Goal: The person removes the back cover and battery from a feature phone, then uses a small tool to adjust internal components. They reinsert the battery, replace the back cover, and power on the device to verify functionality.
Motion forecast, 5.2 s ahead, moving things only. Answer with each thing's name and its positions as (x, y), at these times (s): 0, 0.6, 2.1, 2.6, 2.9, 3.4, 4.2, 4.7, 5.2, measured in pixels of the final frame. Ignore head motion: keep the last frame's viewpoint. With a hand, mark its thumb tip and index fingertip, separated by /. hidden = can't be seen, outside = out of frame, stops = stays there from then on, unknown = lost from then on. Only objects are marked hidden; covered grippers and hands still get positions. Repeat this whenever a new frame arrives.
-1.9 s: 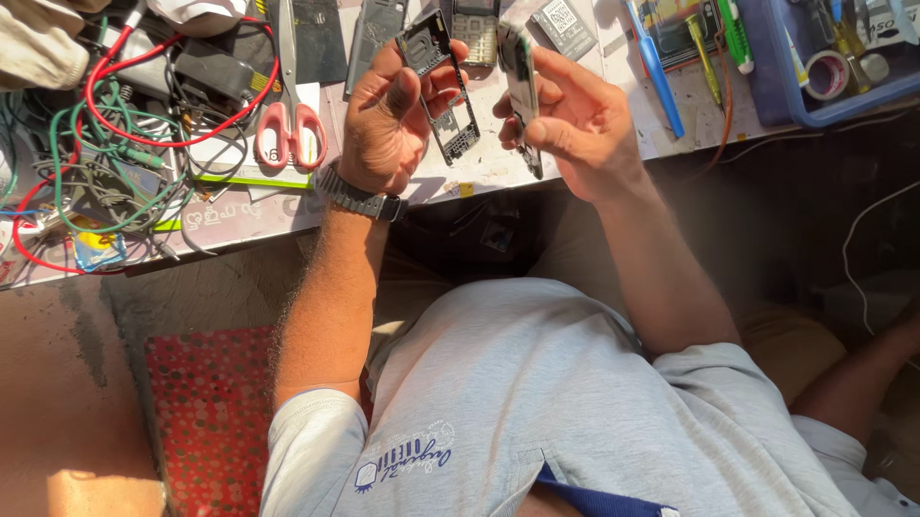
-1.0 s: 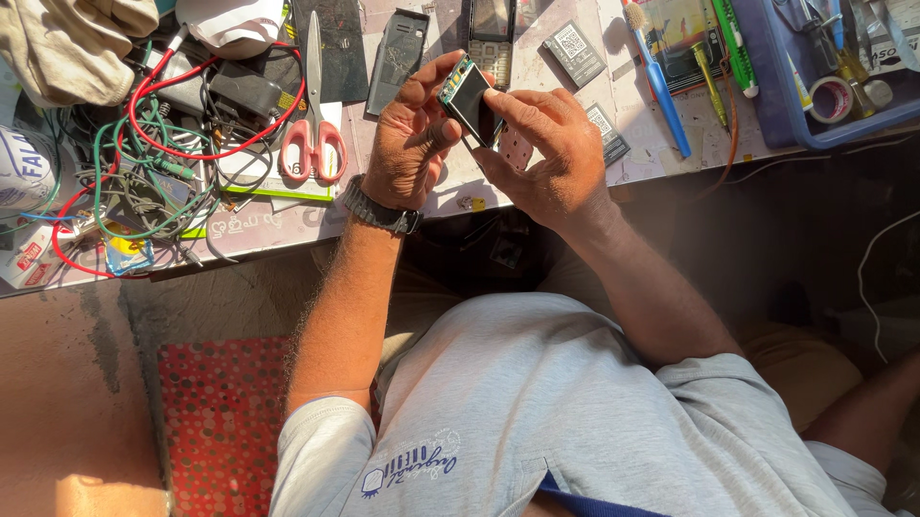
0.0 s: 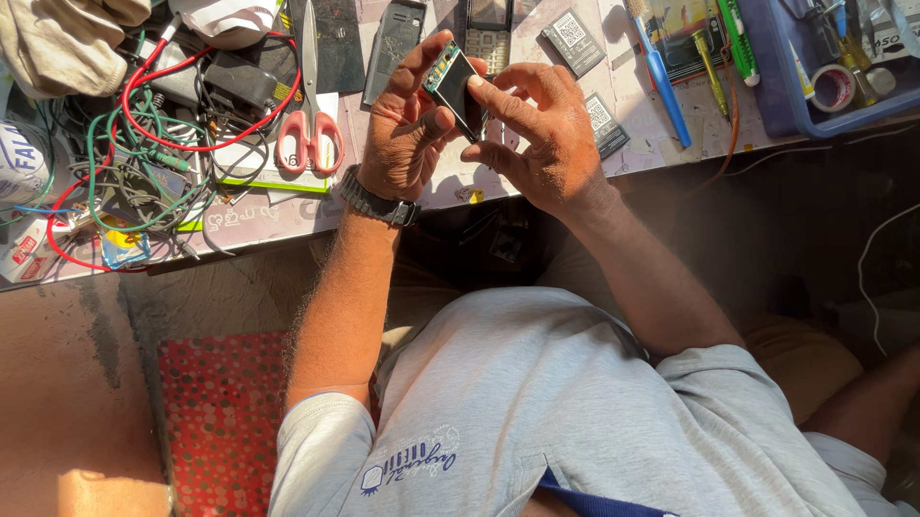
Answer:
phone circuit board with screen: (470, 108) (463, 104) (465, 97) (471, 103) (460, 111) (459, 117) (413, 126) (416, 122) (402, 90)
left hand: (445, 119)/(444, 38) (455, 109)/(449, 61) (469, 119)/(453, 81) (455, 112)/(447, 72) (435, 91)/(438, 80) (443, 85)/(446, 72) (391, 90)/(410, 66) (393, 92)/(413, 59) (393, 69)/(408, 33)
right hand: (462, 164)/(470, 83) (505, 131)/(490, 107) (494, 145)/(490, 134) (505, 135)/(490, 136) (490, 135)/(485, 132) (484, 121)/(480, 117) (442, 121)/(440, 120) (442, 120)/(438, 120) (466, 82)/(478, 77)

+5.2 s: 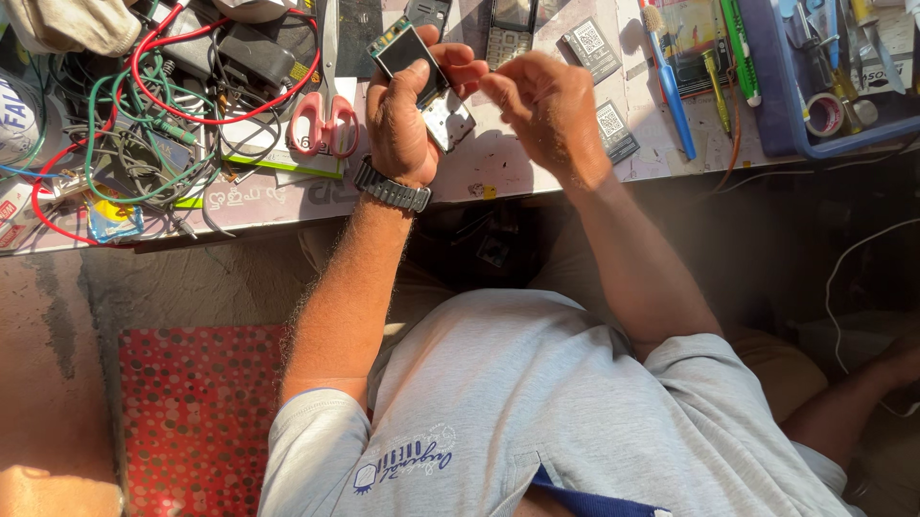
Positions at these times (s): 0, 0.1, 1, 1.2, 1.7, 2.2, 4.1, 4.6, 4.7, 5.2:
phone circuit board with screen: (423, 85) (411, 82) (412, 86) (416, 90) (424, 85) (424, 88) (423, 82) (438, 97) (444, 94) (479, 73)
phone front housing with keypad: (510, 26) (510, 26) (519, 31) (529, 70) (535, 91) (531, 88) (536, 78) stops
left hand: (418, 63)/(433, 31) (405, 63)/(418, 29) (367, 55)/(418, 30) (369, 55)/(427, 27) (369, 55)/(431, 35) (362, 52)/(431, 45) (365, 48)/(433, 24) (386, 41)/(440, 28) (424, 47)/(472, 36) (413, 64)/(487, 47)
right hand: (484, 84)/(495, 81) (500, 65)/(523, 46) (516, 42)/(511, 24) (552, 60)/(520, 24) (562, 77)/(514, 46) (559, 72)/(511, 64) (484, 1)/(501, 21) (441, 126)/outside (431, 153)/(375, 5) (400, 130)/(370, 8)

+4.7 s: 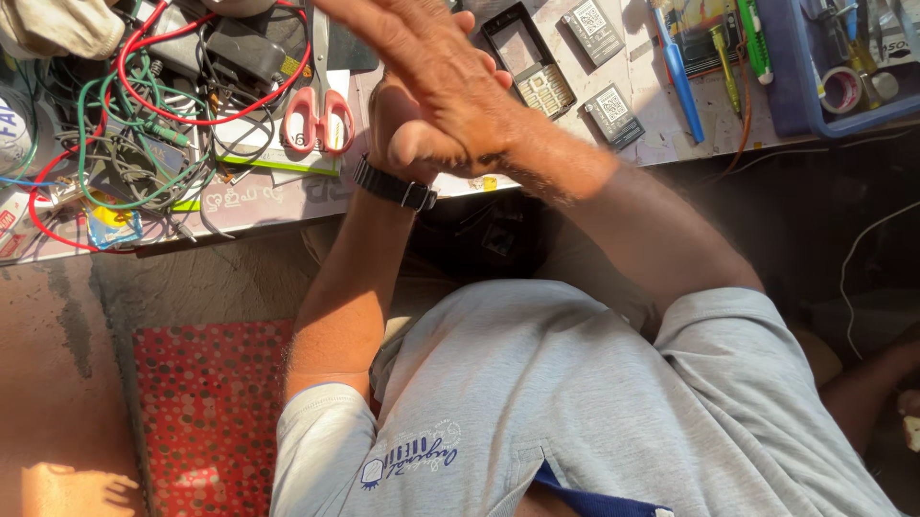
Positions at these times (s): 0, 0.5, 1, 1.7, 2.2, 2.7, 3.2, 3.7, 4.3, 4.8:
phone circuit board with screen: (436, 85) (471, 63) (470, 156) (460, 65) (453, 61) (431, 105) (430, 105) (414, 98) (418, 92) (430, 98)
phone front housing with keypad: (528, 62) (528, 62) (528, 62) (528, 62) (528, 62) (528, 62) (498, 41) (518, 72) (511, 96) (495, 107)
left hand: (411, 38)/(462, 22) (401, 57)/(478, 34) (415, 52)/(475, 32) (391, 60)/(467, 35) (379, 54)/(453, 31) (362, 45)/(442, 30) (438, 82)/(446, 48) (351, 44)/(421, 30) (350, 49)/(411, 32) (367, 64)/(425, 46)
right hand: (419, 154)/outside (389, 129)/(351, 1) (390, 84)/outside (374, 132)/(333, 4) (364, 96)/outside (524, 39)/(547, 17) (502, 91)/(535, 60) (566, 55)/(502, 36) (524, 114)/(501, 56) (509, 124)/(490, 72)

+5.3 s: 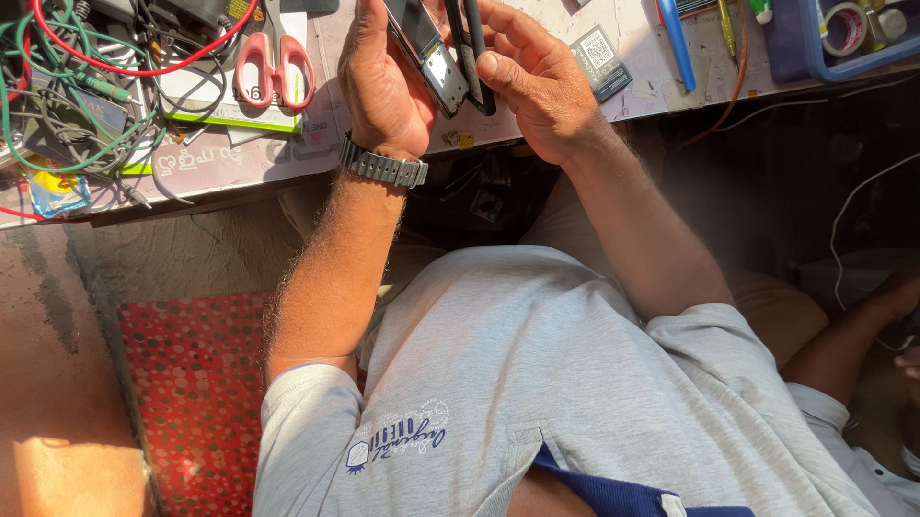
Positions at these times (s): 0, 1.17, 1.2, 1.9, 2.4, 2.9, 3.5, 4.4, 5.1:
black phone rear chassis frame: hidden (438, 25) (437, 25) (464, 19) (465, 30) (476, 81) (478, 93) stops
phone front housing with keypad: (471, 43) (450, 25) (449, 24) (469, 13) (484, 4) (481, 65) (482, 78) (483, 98) (484, 97)
left hand: (362, 10)/outside outside outside (431, 0)/outside (438, 34)/(424, 2) (446, 103)/(438, 60) (453, 104)/(436, 78) (446, 82)/(420, 81) (457, 115)/(437, 89)
right hand: (485, 65)/(461, 6) (449, 93)/(455, 3) (448, 97)/(455, 3) (506, 80)/(496, 15) (518, 74)/(519, 18) (521, 90)/(518, 47) (516, 95)/(524, 62) (510, 108)/(513, 68) (517, 110)/(522, 74)

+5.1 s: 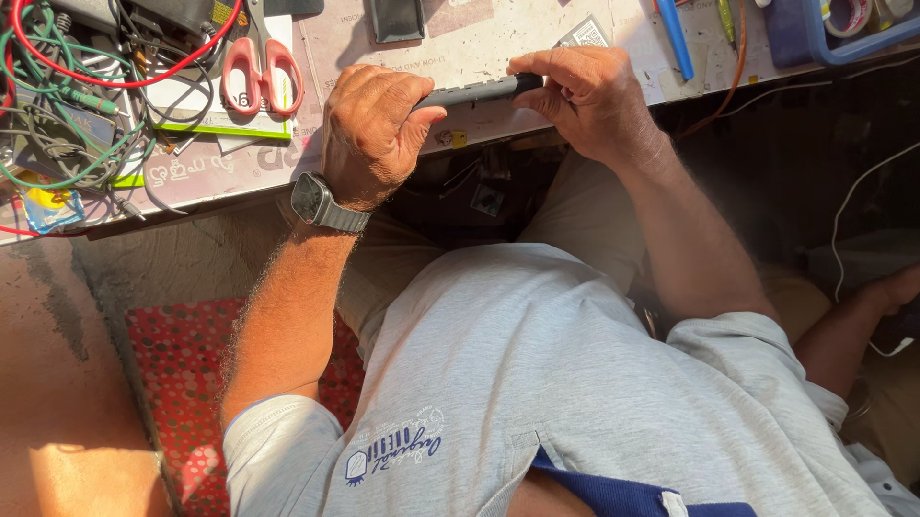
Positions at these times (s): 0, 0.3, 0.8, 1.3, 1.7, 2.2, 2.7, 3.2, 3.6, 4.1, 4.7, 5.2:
black phone rear chassis frame: (471, 86) (473, 85) (481, 69) (490, 49) (463, 29) (431, 21) (351, 52) (304, 53) (320, 56) (336, 68) (344, 77) (344, 72)
phone front housing with keypad: (476, 95) (477, 94) (478, 82) (493, 33) outside outside hidden hidden hidden hidden hidden hidden
left hand: (448, 113)/(427, 87) (451, 114)/(428, 91) (436, 87)/(423, 58) (426, 31)/outside (425, 26)/(419, 24) outside/(393, 6) (333, 29)/(365, 10) (314, 39)/outside (347, 73)/outside (350, 72)/(360, 15) (291, 31)/(366, 25) (292, 27)/(366, 25)
right hand: (511, 106)/(515, 69) (510, 103)/(516, 72) (531, 75)/(526, 56) (512, 58)/(524, 4) (526, 25)/(514, 13) (497, 26)/(475, 32) (414, 124)/(410, 106) (450, 96)/(453, 83) (462, 119)/(471, 101) (635, 46)/(650, 29) (563, 79)/(597, 36) (566, 73)/(602, 30)

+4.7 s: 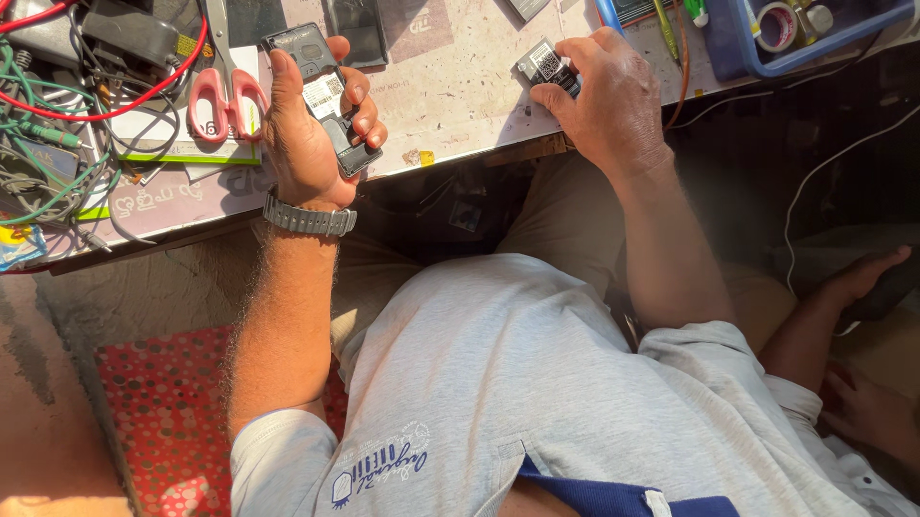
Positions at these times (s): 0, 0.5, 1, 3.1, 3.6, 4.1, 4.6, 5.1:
black phone rear chassis frame: (322, 99) (322, 95) (322, 86) (422, 82) (436, 91) stops
small yellow-green screwdriver: (666, 29) (666, 29) outside outside outside outside (542, 3) (538, 8)
left hand: (268, 58)/(341, 49) (269, 54)/(340, 49) (263, 41)/(343, 41) (431, 86)/(400, 41) (449, 52)/(433, 39) (436, 51)/(429, 55) (440, 59)/(427, 61) (440, 64)/(428, 67)
right hand: (532, 93)/(561, 52) (535, 87)/(566, 46) outside outside outside outside (531, 6)/outside (517, 22)/(541, 3)

